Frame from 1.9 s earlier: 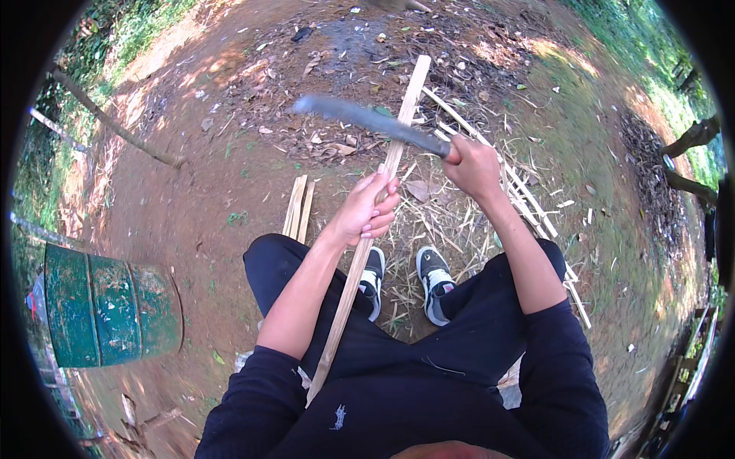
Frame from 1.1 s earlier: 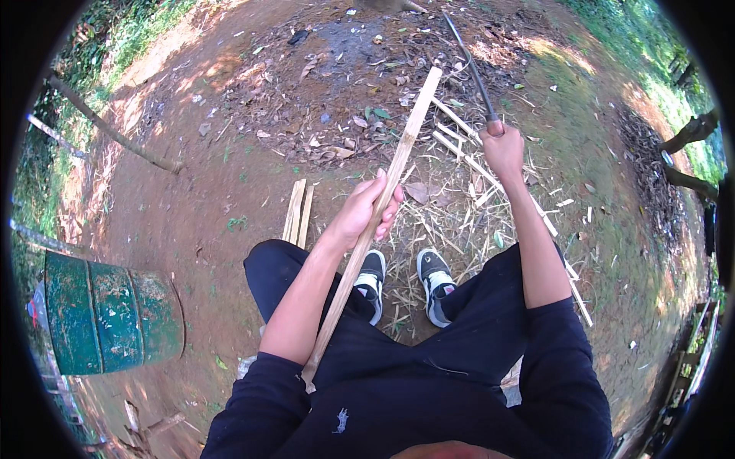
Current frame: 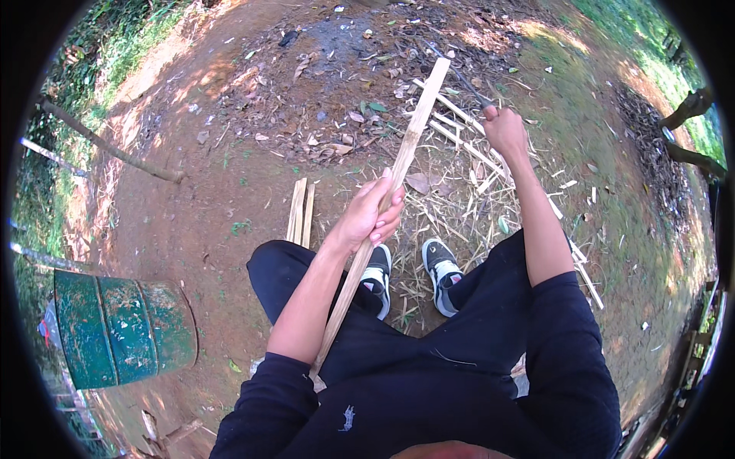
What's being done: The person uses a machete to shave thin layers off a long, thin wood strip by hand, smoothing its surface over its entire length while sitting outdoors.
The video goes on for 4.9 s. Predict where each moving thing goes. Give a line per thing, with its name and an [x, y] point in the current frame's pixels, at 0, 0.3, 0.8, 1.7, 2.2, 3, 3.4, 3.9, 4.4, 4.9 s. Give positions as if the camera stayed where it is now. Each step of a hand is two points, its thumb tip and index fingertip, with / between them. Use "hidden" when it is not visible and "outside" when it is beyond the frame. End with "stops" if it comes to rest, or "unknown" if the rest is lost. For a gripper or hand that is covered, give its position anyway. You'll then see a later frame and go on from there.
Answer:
machete with reddish handle: [469, 88] [474, 88] [384, 151] [395, 139] [386, 147] [429, 117] [488, 106] [472, 95] [438, 97] [452, 89]
long thin wood strip: [381, 216] [379, 219] [371, 226] [363, 234] [355, 236] [373, 238] [359, 242] [395, 228] [397, 226] [393, 233]
left hand: [386, 169]/[396, 201] [385, 165]/[401, 188] [387, 172]/[401, 194] [383, 173]/[386, 190] [377, 175]/[380, 193] [397, 179]/[398, 197] [389, 189]/[388, 209] [384, 163]/[407, 184] [395, 189]/[402, 176] [402, 199]/[413, 205]
right hand: [491, 111]/[497, 123] [477, 123]/[483, 134] [440, 151]/[443, 147] [444, 145]/[447, 145] [436, 152]/[440, 150] [471, 130]/[475, 132] [490, 127]/[491, 127] [459, 121]/[468, 126] [428, 116]/[424, 131] [436, 112]/[430, 125]

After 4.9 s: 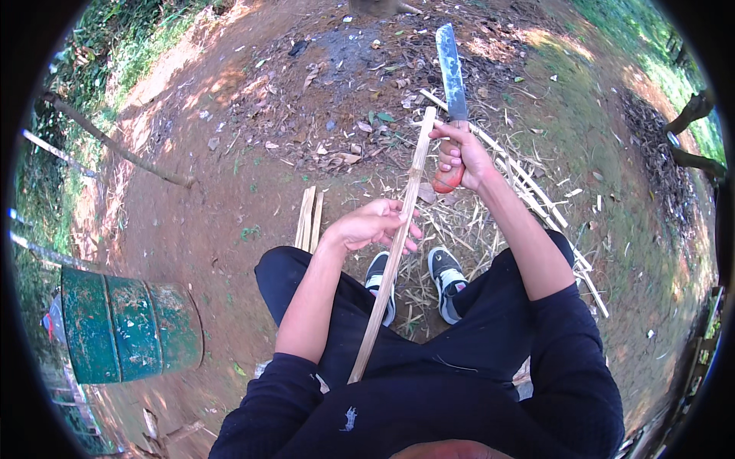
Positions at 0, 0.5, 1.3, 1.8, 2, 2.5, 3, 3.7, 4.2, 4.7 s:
machete with reddish handle: [456, 101] [440, 108] [499, 91] [482, 87] [450, 81] [380, 156] [375, 193] [399, 144] [401, 166] [416, 127]
long thin wood strip: [399, 241] [384, 237] [429, 219] [406, 202] [400, 196] [380, 200] [389, 210] [391, 205] [394, 220] [396, 209]
left hand: [407, 208]/[418, 214] [398, 185]/[404, 190] [423, 243]/[432, 245] [406, 185]/[424, 186] [397, 177]/[415, 166] [373, 173]/[390, 181] [386, 174]/[399, 195] [387, 174]/[404, 193] [392, 180]/[406, 200] [391, 173]/[411, 188]
right hand: [441, 124]/[435, 136] [426, 141]/[433, 149] [475, 108]/[475, 114] [464, 113]/[465, 124] [451, 125]/[468, 139] [434, 172]/[442, 170] [430, 182]/[433, 178] [450, 160]/[452, 160] [452, 152]/[459, 154] [457, 158]/[465, 163]

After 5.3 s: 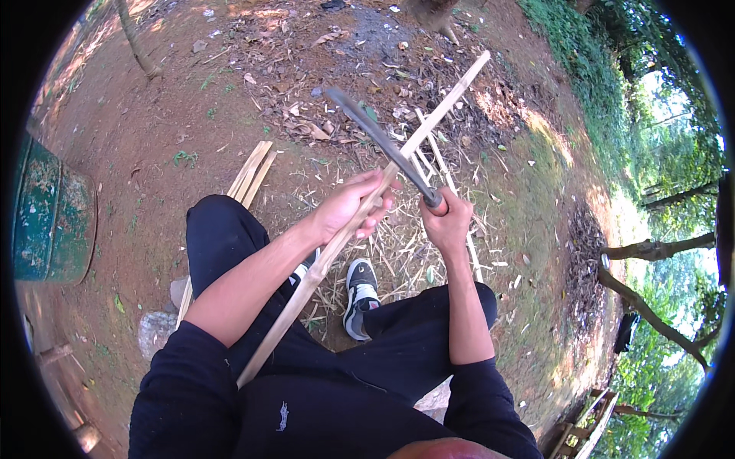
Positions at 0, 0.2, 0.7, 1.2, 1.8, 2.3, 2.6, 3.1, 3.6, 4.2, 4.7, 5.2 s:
machete with reddish handle: [393, 154] [382, 158] [430, 137] [349, 177] [358, 178] [370, 170] [381, 167] [350, 184] [496, 152] [426, 151] [472, 149] [484, 154]
long thin wood strip: [362, 212] [366, 218] [369, 217] [368, 217] [367, 221] [357, 218] [366, 233] [358, 236] [355, 227] [363, 224] [369, 227] [368, 234]
left hand: [380, 171]/[399, 187] [384, 185]/[406, 199] [396, 195]/[410, 188] [396, 215]/[402, 203] [385, 227]/[405, 208] [379, 220]/[394, 202] [393, 223]/[404, 211] [384, 228]/[378, 223] [381, 231]/[400, 206] [390, 209]/[392, 213] [396, 214]/[398, 222] [388, 218]/[390, 224]
right hand: [426, 198]/[433, 203] [421, 200]/[429, 203] [440, 193]/[445, 202] [411, 208]/[415, 208] [415, 204]/[421, 200] [422, 204]/[427, 203] [430, 195]/[434, 192] [412, 207]/[416, 206] [495, 189]/[496, 195] [461, 188]/[461, 190] [485, 193]/[486, 198] [487, 194]/[486, 198]

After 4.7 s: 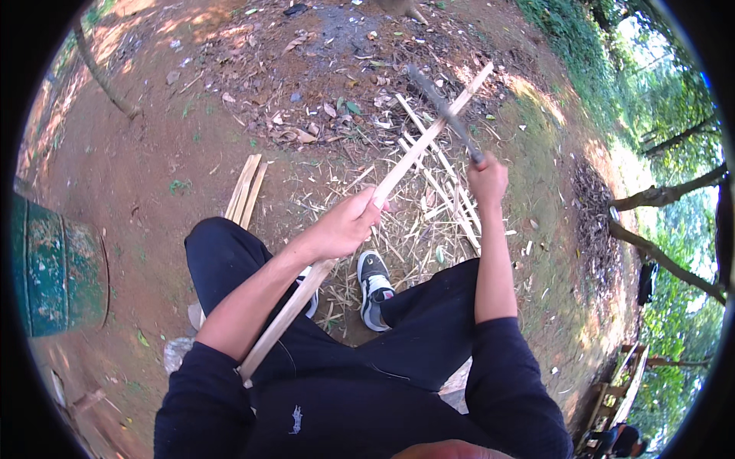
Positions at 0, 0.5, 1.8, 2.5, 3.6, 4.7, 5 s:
machete with reddish handle: [454, 123] [467, 126] [512, 155] [505, 142] [450, 122] [350, 181] [413, 129]
left hand: [385, 201]/[389, 208] [379, 206]/[382, 211] [379, 197]/[376, 219] [394, 225]/[383, 236] [379, 190]/[389, 209] [371, 183]/[376, 211] [373, 181]/[384, 201]
right hand: [475, 164]/[477, 168] [478, 164]/[478, 169] [491, 171]/[495, 179] [505, 178]/[506, 181] [475, 165]/[478, 167] [412, 184]/[417, 184] [450, 171]/[453, 173]

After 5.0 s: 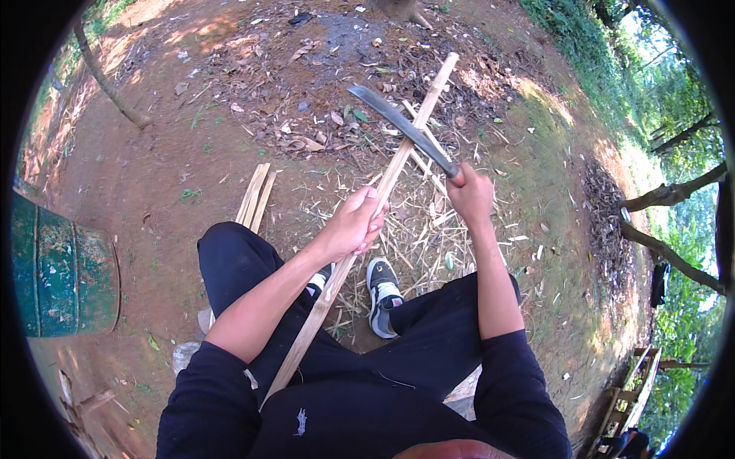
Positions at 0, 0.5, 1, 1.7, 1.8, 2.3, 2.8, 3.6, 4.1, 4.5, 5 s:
machete with reddish handle: [416, 135] [493, 129] [382, 158] [386, 145] [410, 130] [447, 127] [446, 121] [464, 114] [359, 168] [356, 166] [397, 148]
long thin wood strip: [364, 227] [370, 225] [363, 226] [369, 221] [372, 223] [379, 236] [372, 227] [375, 218] [367, 213] [358, 213] [371, 217]
left hand: [375, 189]/[386, 209] [379, 199]/[389, 219] [379, 188]/[390, 199] [383, 189]/[387, 188] [387, 193]/[388, 192] [389, 205]/[403, 215] [386, 194]/[405, 193] [381, 198]/[390, 218] [369, 185]/[383, 209] [364, 180]/[378, 206] [377, 185]/[388, 211]
right hand: [454, 177]/[458, 178] [485, 165]/[487, 172] [431, 185]/[436, 186] [410, 187]/[417, 195] [407, 183]/[411, 190] [420, 173]/[414, 179] [430, 173]/[434, 189] [469, 163]/[473, 170] [423, 187]/[427, 188] [420, 187]/[426, 184] [435, 182]/[440, 184]

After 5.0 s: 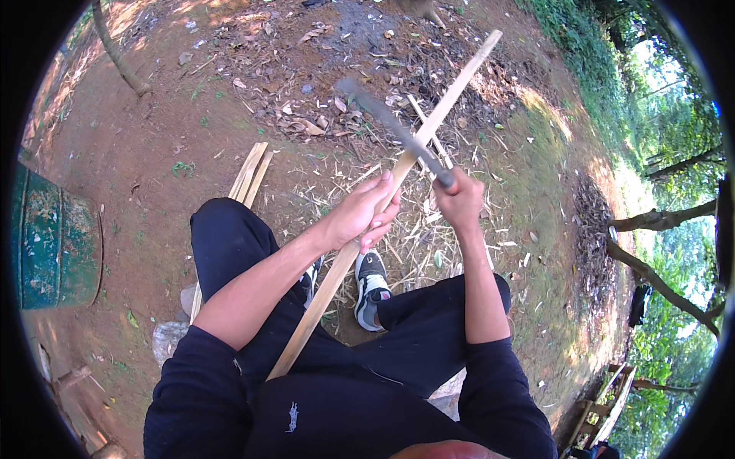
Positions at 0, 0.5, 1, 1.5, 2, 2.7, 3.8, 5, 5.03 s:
machete with reddish handle: [408, 140] [432, 121] [460, 129] [469, 121] [460, 114] [377, 169] [476, 132] [474, 144] [475, 142]
long thin wood strip: [379, 207] [377, 203] [380, 208] [377, 203] [370, 213] [365, 217] [363, 215] [298, 153] [293, 154]
left hand: [389, 175]/[397, 203] [385, 173]/[392, 201] [385, 177]/[394, 207] [382, 178]/[382, 201] [380, 182]/[370, 207] [380, 182]/[369, 205] [380, 180]/[371, 202] [297, 102]/[314, 123] [285, 96]/[306, 114]
right hand: [441, 179]/[447, 181] [448, 172]/[453, 178] [458, 168]/[461, 176] [461, 168]/[465, 174] [460, 165]/[464, 171] [441, 175]/[445, 178] [470, 170]/[468, 175] [455, 164]/[458, 173] [455, 163]/[457, 173]

